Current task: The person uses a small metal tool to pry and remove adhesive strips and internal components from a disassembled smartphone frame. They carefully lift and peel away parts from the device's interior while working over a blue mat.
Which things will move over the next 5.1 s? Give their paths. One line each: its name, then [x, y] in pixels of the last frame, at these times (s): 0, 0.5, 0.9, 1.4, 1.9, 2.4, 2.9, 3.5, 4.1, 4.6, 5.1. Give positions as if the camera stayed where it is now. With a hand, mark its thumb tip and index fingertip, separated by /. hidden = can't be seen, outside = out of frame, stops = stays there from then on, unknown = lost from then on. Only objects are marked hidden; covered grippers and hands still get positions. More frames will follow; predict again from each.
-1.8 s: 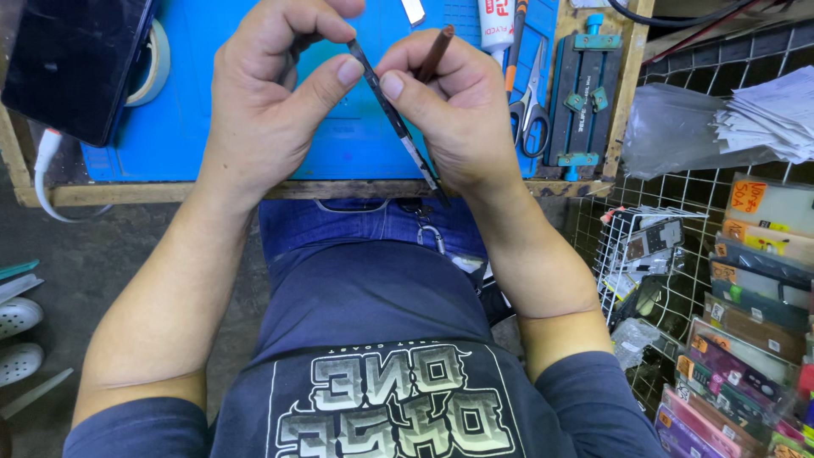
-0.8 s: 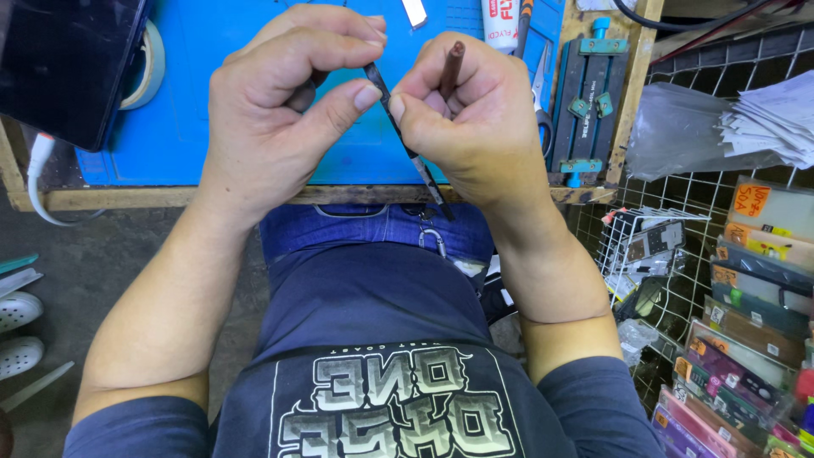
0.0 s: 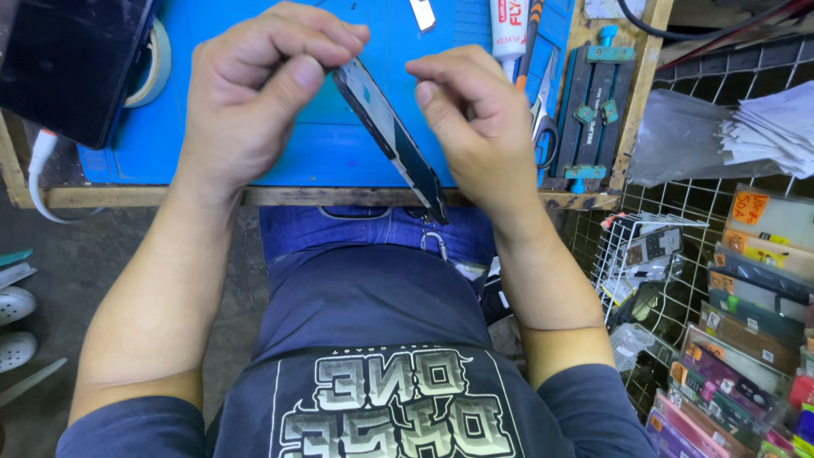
smartphone frame: [392, 137] [364, 130] [364, 130] [364, 130] [361, 125] [342, 69] [353, 85] [362, 171] [383, 185] [384, 187] [386, 192]
brown-handled metal pry blade: [445, 90] [432, 110] [471, 130] [521, 156] [502, 170] [500, 210] [499, 180] [447, 190] [452, 236] [423, 230] [417, 230]
left hand: [322, 68]/[338, 59] [292, 27]/[298, 9] [269, 291]/[278, 274] [315, 334]/[309, 300] [409, 228]/[393, 189] [293, 22]/[279, 82] [292, 7]/[310, 58] [361, 180]/[347, 111] [380, 190]/[374, 133] [382, 189]/[359, 139] [383, 192]/[359, 150]
right hand: [422, 89]/[411, 68] [420, 108]/[417, 72] [457, 109]/[456, 92] [497, 145]/[491, 99] [475, 137]/[475, 108] [472, 186]/[482, 158] [456, 167]/[485, 126] [422, 195]/[424, 155] [432, 224]/[442, 217] [402, 220]/[409, 219] [395, 221]/[401, 218]

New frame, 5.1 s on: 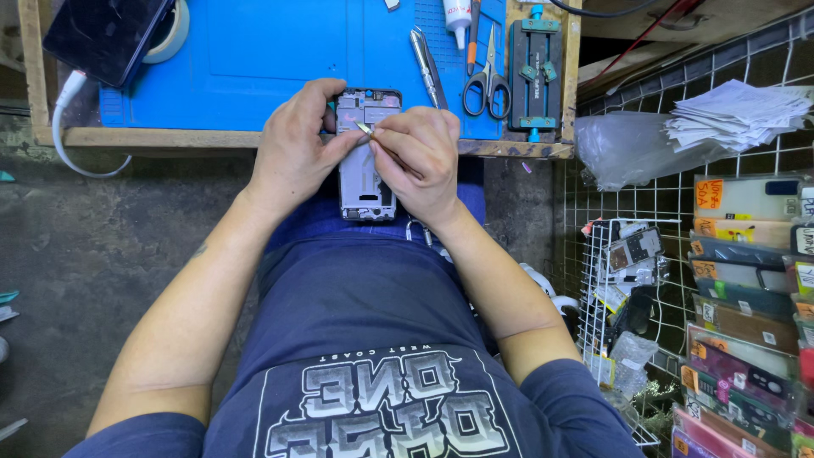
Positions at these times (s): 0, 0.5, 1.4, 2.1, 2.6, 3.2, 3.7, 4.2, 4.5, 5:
brown-handled metal pry blade: [392, 151] [389, 149] [388, 147] [384, 146] [386, 144] [538, 183] [583, 206] [454, 163] [353, 130] hidden
right hand: [372, 145]/[377, 137] [371, 144]/[376, 136] [369, 144]/[374, 136] [367, 144]/[371, 136] [367, 142]/[370, 133] [515, 173]/[519, 168] [565, 187]/[565, 188] [444, 148]/[439, 128] [360, 125]/[353, 108] [463, 126]/[467, 125]

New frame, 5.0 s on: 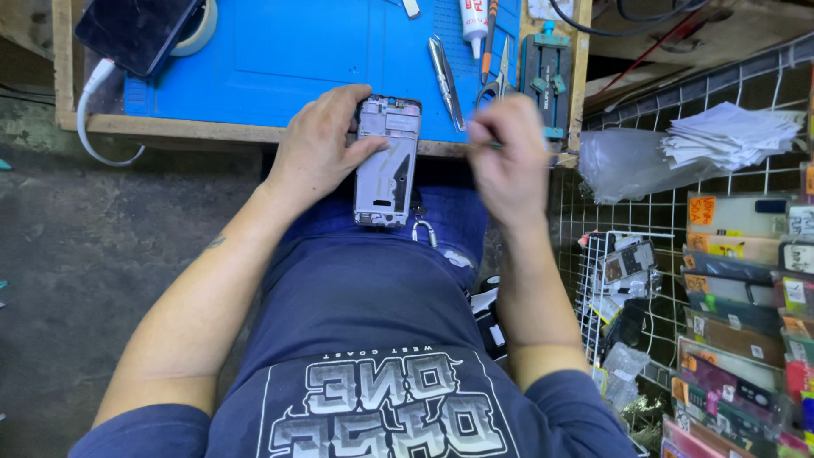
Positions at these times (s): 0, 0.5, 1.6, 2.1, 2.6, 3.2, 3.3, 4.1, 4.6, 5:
smartphone frame: [387, 162] [387, 161] [388, 158] [366, 139] [355, 145] stops
brown-handled metal pry blade: hidden hidden hidden [426, 140] [473, 93] [469, 132] [463, 147] [442, 196] [437, 195] [427, 204]
left hand: [387, 140]/[367, 85] [386, 143]/[368, 89] [385, 140]/[368, 92] [373, 195]/[391, 127] [366, 192]/[378, 112] [367, 185]/[368, 107] stops
right hand: [478, 131]/[482, 131] [494, 144]/[487, 130] [410, 193]/[403, 178] [415, 146]/[398, 124] [452, 73]/[428, 69] [447, 135]/[448, 117] [441, 152]/[444, 136] [426, 193]/[429, 186] [422, 192]/[426, 183] [413, 197]/[418, 190]

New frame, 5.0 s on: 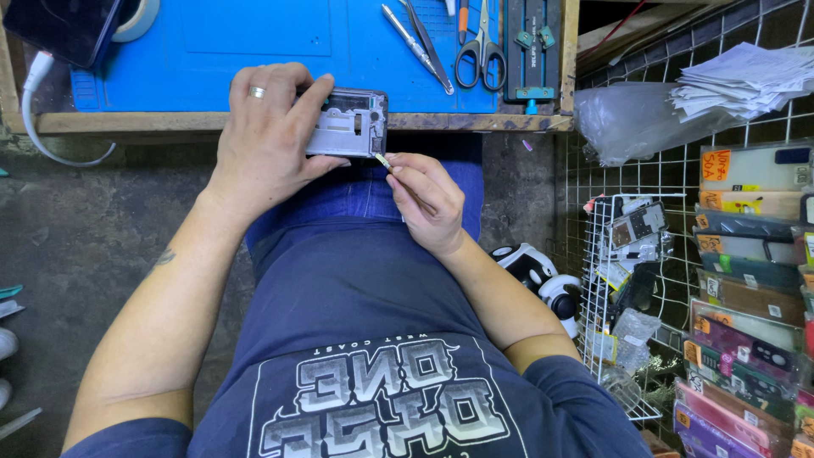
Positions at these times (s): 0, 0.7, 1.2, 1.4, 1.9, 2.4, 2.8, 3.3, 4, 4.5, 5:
smartphone frame: [323, 120] [322, 120] [321, 121] [326, 127] [354, 169] stops
brown-handled metal pry blade: [404, 183] [401, 181] [412, 173] [425, 168] [430, 164] [428, 164] [429, 160] [417, 175] [405, 178] [413, 173] [411, 163]
left hand: [341, 165]/[327, 79] [340, 166]/[327, 79] [343, 163]/[325, 75] [339, 174]/[318, 83] [388, 180]/[343, 94] stops
right hand: [390, 177]/[393, 169] [384, 175]/[391, 168] [398, 169]/[402, 157] [411, 165]/[414, 151] [411, 161]/[419, 149] [409, 157]/[413, 143] [410, 154]/[415, 142] [395, 155]/[403, 147] [387, 156]/[394, 149] [394, 159]/[400, 148] [395, 151]/[400, 141]

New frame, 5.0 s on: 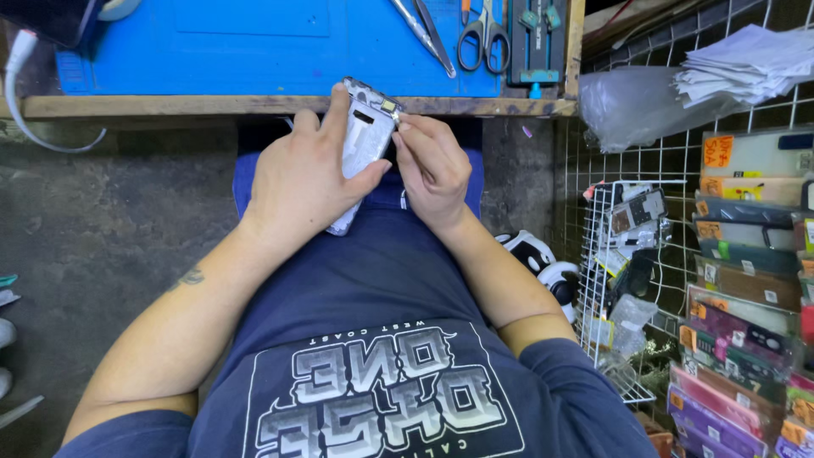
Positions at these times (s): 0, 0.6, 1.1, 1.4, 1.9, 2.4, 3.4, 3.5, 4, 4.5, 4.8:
smartphone frame: [352, 155] [352, 155] [351, 155] [349, 155] [349, 154] [350, 153] [278, 71] [283, 72] [276, 78] stops
brown-handled metal pry blade: [412, 150] [420, 115] [412, 56] [408, 78] [402, 111] [386, 99] [431, 27] [433, 28] [428, 76] [452, 97] [434, 112]
small dark phone component: hidden hidden hidden hidden hidden hidden [382, 49] [383, 51] [378, 84] [385, 117] [384, 119]
left hand: [386, 172]/[338, 79] [383, 172]/[337, 82] [381, 171]/[337, 80] [380, 171]/[336, 80] [380, 171]/[336, 80] [378, 171]/[337, 80] [306, 93]/outside [317, 84]/[290, 29] [380, 104]/[365, 85] [375, 117]/[380, 113] [374, 119]/[380, 125]
right hand: [396, 138]/[401, 127] [399, 114]/[403, 105] [390, 73]/[396, 70] [421, 84]/[398, 71] [398, 119]/[381, 99] [390, 102]/[379, 94] [400, 30]/[391, 42] [400, 35]/[393, 44] [396, 70]/[387, 78] [420, 91]/[408, 91] [409, 114]/[397, 106]

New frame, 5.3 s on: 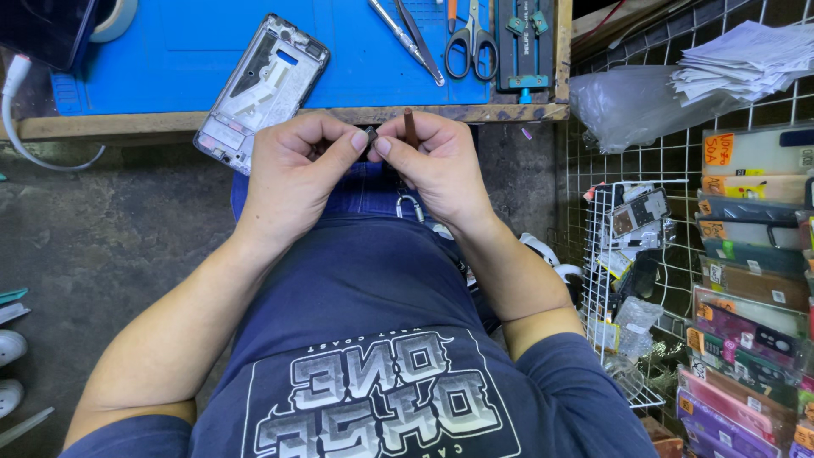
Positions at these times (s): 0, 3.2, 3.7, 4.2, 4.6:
smartphone frame: [261, 94] [241, 68] [228, 53] [265, 23] [265, 37]
brown-handled metal pry blade: [412, 134] hidden hidden hidden [462, 37]
left hand: [361, 136]/[364, 146] [256, 123]/[229, 53] [259, 126]/[230, 23] [266, 82]/outside [299, 35]/[302, 8]

